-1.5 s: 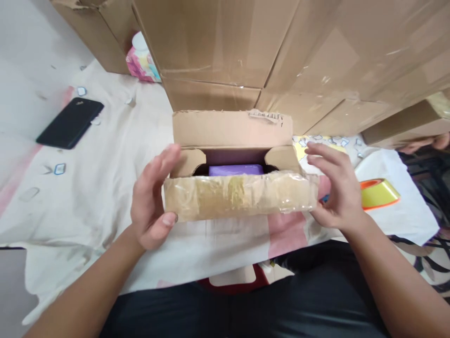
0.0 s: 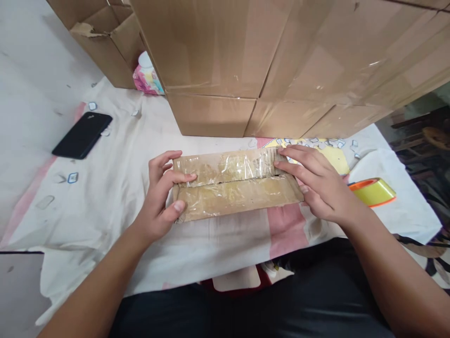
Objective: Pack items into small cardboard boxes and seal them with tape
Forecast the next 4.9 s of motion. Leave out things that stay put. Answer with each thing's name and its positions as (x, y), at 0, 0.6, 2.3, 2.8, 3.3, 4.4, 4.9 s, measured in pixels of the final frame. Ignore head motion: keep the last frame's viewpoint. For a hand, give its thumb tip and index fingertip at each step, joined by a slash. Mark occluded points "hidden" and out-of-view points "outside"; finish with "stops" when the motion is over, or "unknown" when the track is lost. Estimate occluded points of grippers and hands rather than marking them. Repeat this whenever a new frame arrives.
orange tape dispenser with yellowish tape roll: (367, 194) (367, 194) hidden (364, 209) (398, 224) (430, 221) hidden
strip of clear tape: hidden hidden hidden hidden hidden (418, 282) (447, 321)
left hand: (185, 200)/(195, 180) (200, 233)/(206, 190) (291, 246)/(295, 232) (365, 217)/(354, 218) unknown
right hand: (297, 186)/(274, 168) (325, 201)/(335, 166) unknown

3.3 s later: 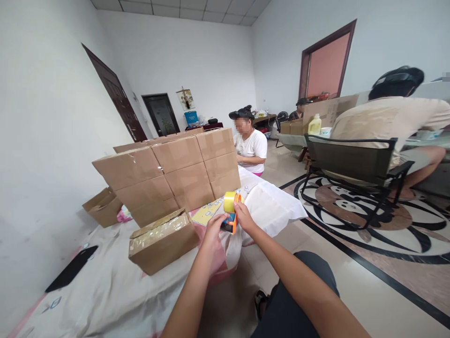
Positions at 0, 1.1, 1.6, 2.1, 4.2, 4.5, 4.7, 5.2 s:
orange tape dispenser with yellowish tape roll: (231, 210) (239, 203) hidden hidden (257, 194) (248, 197) (242, 199) (242, 199)
strip of clear tape: hidden (235, 227) (237, 233) (235, 234) (233, 227) (222, 228) (217, 221) (184, 232)
right hand: (232, 202)/(230, 208) (242, 193)/(240, 203) unknown

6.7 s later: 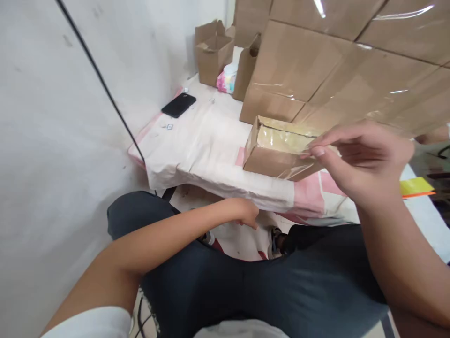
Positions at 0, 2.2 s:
strip of clear tape: (295, 167) (369, 142)
left hand: (258, 230)/(250, 226) (302, 160)/(321, 148)
right hand: (319, 151)/(326, 144) (367, 146)/(392, 122)

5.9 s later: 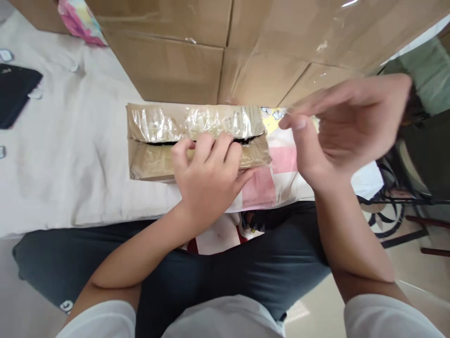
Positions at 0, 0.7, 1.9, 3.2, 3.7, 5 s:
small cardboard box: (197, 141) (210, 141) (223, 139) (210, 143) (211, 144) (210, 153)
strip of clear tape: (278, 131) (296, 128) (288, 110) (238, 126) (241, 127) (256, 138)
left hand: (263, 172)/(243, 158) (266, 160)/(240, 157) (264, 163)/(265, 128) (255, 161)/(248, 133) (256, 162)/(248, 135) (262, 173)/(264, 117)
right hand: (289, 128)/(303, 110) (316, 103)/(300, 113) (311, 73)/(287, 88) (246, 100)/(245, 107) (247, 106)/(253, 107) (268, 120)/(260, 125)

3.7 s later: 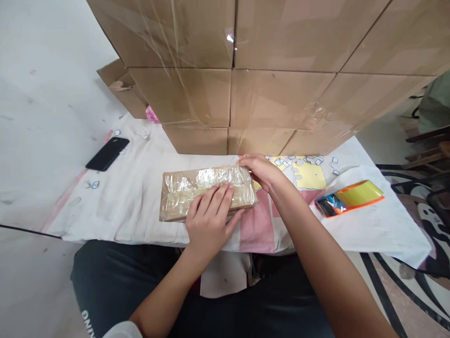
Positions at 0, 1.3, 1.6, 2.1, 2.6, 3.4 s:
small cardboard box: (207, 192) (207, 197) (209, 200) (210, 215) (309, 216) (381, 148)
strip of clear tape: (233, 178) (246, 187) (244, 192) hidden hidden hidden
left hand: (242, 208)/(234, 187) (250, 217)/(251, 172) (249, 216)/(251, 170) (237, 239)/(259, 210) (300, 255)/(323, 259) (285, 278)/(305, 255)
right hand: (237, 165)/(242, 165) (254, 174)/(251, 176) (252, 199)/(249, 173) (241, 255)/(255, 186) (322, 269)/(372, 237) (363, 164)/(396, 148)

